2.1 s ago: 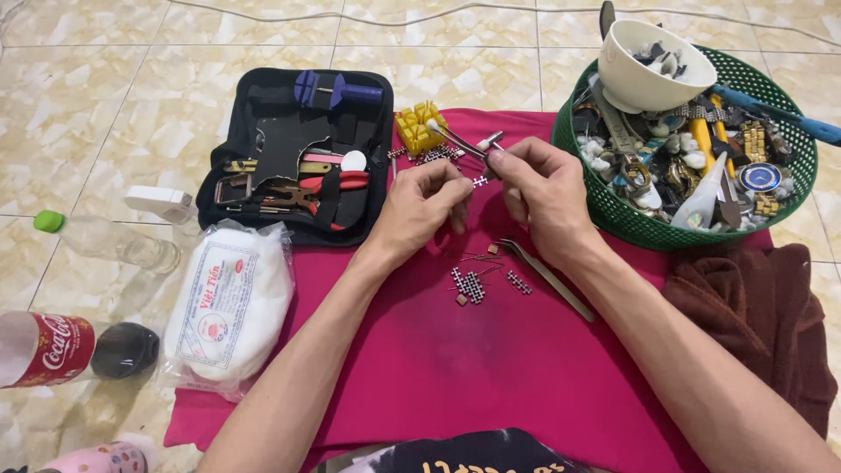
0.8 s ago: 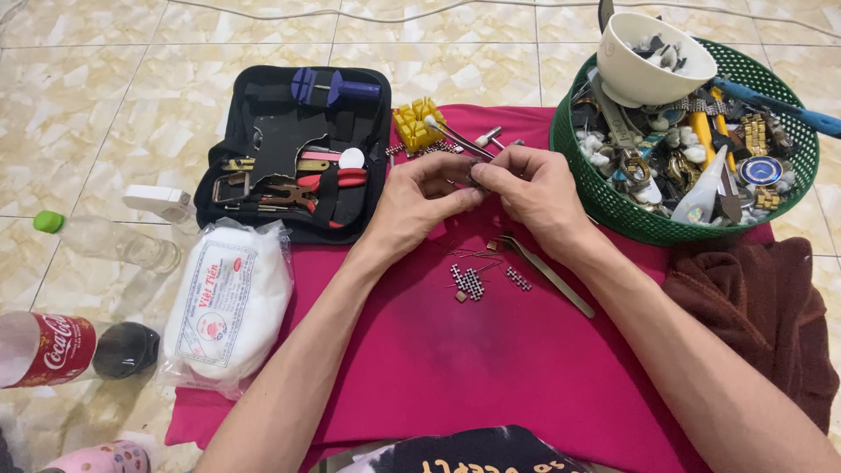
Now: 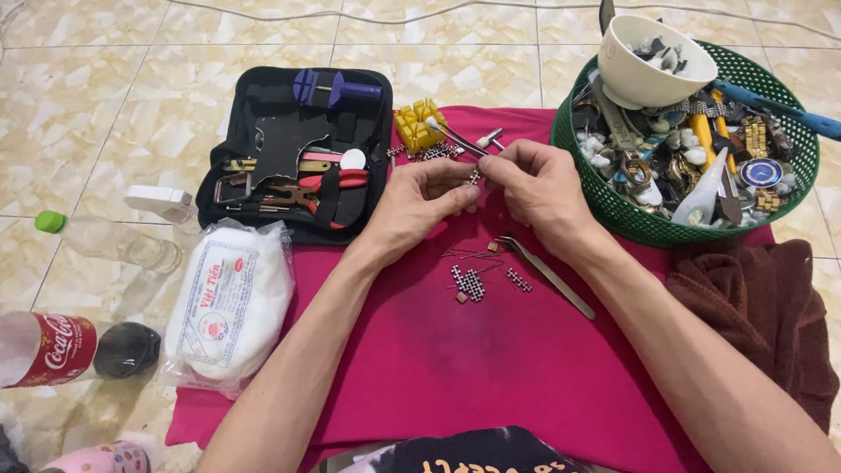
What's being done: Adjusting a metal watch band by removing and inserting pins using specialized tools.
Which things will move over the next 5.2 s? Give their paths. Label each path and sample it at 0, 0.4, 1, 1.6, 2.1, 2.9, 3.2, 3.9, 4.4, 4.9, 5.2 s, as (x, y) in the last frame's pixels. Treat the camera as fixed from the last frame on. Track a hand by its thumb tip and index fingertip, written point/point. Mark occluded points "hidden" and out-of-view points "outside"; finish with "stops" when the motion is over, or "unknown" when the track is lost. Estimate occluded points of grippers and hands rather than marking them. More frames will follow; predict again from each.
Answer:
left hand: (477, 192)/(482, 170) (479, 189)/(484, 180) (473, 182)/(486, 187) (472, 174)/(485, 184) (470, 178)/(483, 190) (472, 182)/(483, 192) stops

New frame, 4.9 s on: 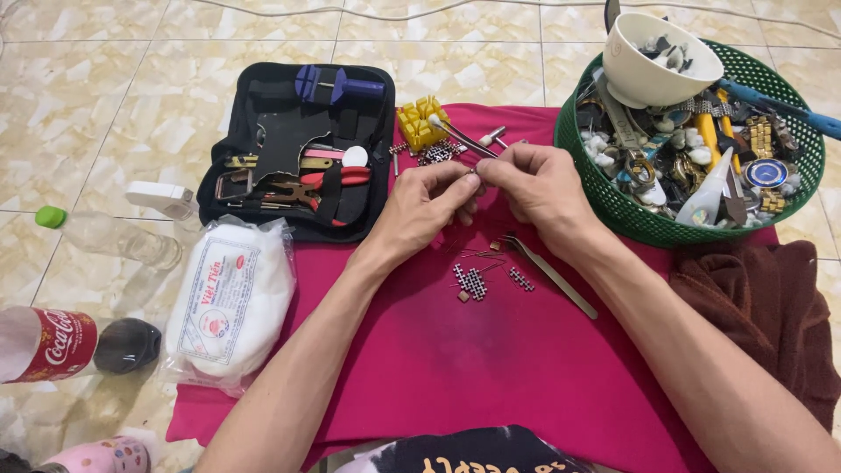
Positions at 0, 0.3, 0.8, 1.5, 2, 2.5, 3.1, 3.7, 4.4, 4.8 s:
silver watch band link strip: (473, 171) (473, 173) (474, 170) (479, 172) (482, 169) (464, 153) hidden hidden hidden hidden
left hand: (473, 181)/(485, 192) (475, 182)/(488, 193) (474, 179)/(487, 192) (478, 186)/(488, 195) (473, 182)/(486, 194) (467, 165)/(475, 186) (492, 218)/(482, 207) (497, 265)/(491, 247) (503, 253)/(497, 240) (498, 235)/(496, 219)
right hand: (479, 167)/(487, 182) (480, 167)/(486, 181) (481, 170)/(487, 183) (489, 159)/(499, 175) stops

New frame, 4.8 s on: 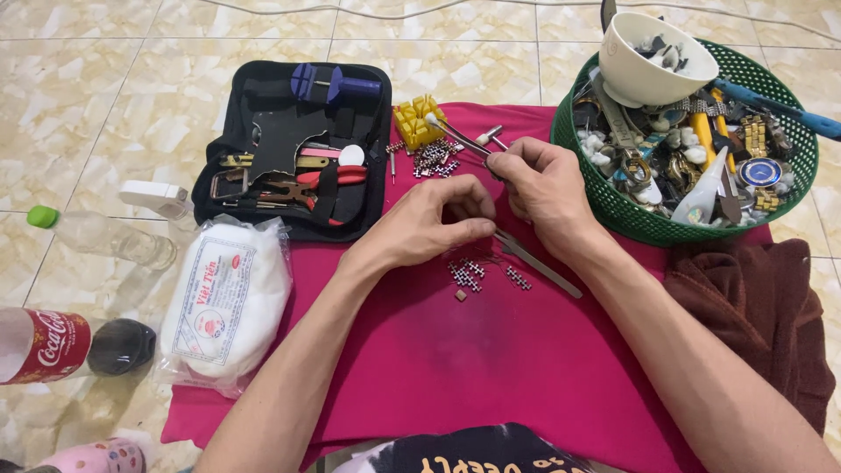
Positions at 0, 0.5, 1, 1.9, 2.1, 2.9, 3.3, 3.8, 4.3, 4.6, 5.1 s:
silver watch band link strip: (467, 273) (467, 273) hidden hidden (470, 221) (474, 217) hidden hidden hidden hidden hidden
silver watch band link strip: (474, 268) (474, 268) hidden hidden (478, 222) (486, 234) stops
bunch of thin metal pins: (488, 260) (488, 260) (488, 260) (473, 213) hidden hidden hidden hidden hidden hidden hidden
left hand: (495, 234)/(493, 218) (491, 241)/(494, 223) (490, 292)/(491, 233) (500, 228)/(493, 211) (499, 239)/(487, 202) (495, 252)/(488, 222) (479, 241)/(476, 227) (483, 245)/(484, 232) (478, 241)/(482, 220) (478, 227)/(483, 212) (481, 205)/(495, 197)

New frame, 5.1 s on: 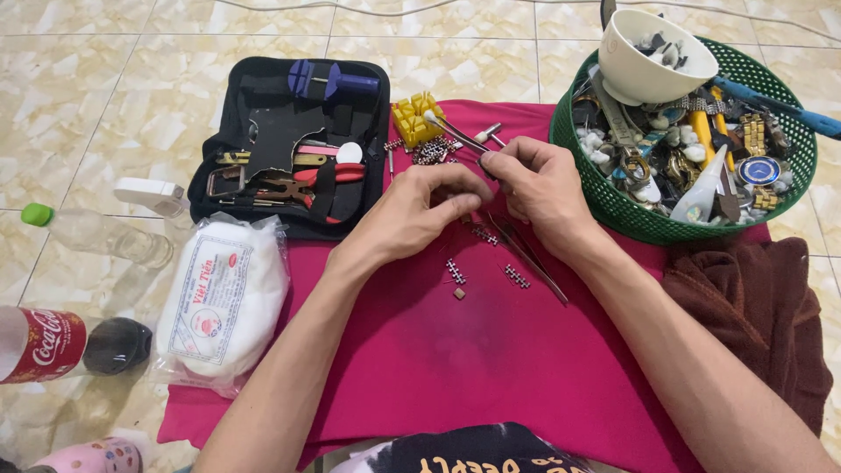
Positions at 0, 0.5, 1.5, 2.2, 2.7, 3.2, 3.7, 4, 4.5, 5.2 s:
left hand: (480, 203)/(494, 195) (467, 174)/(461, 150) (477, 180)/(464, 161) (480, 178)/(485, 171) (462, 168)/(471, 186) (465, 176)/(474, 190) (468, 177)/(477, 189) (465, 174)/(477, 185) (466, 170)/(482, 178) (469, 174)/(485, 180)
right hand: (485, 161)/(492, 174) (483, 161)/(490, 177) (476, 177)/(476, 181) (497, 149)/(495, 159) (481, 167)/(476, 174) (481, 161)/(487, 174) (482, 156)/(491, 171) (485, 153)/(494, 167) (486, 154)/(486, 170) (486, 151)/(495, 169)

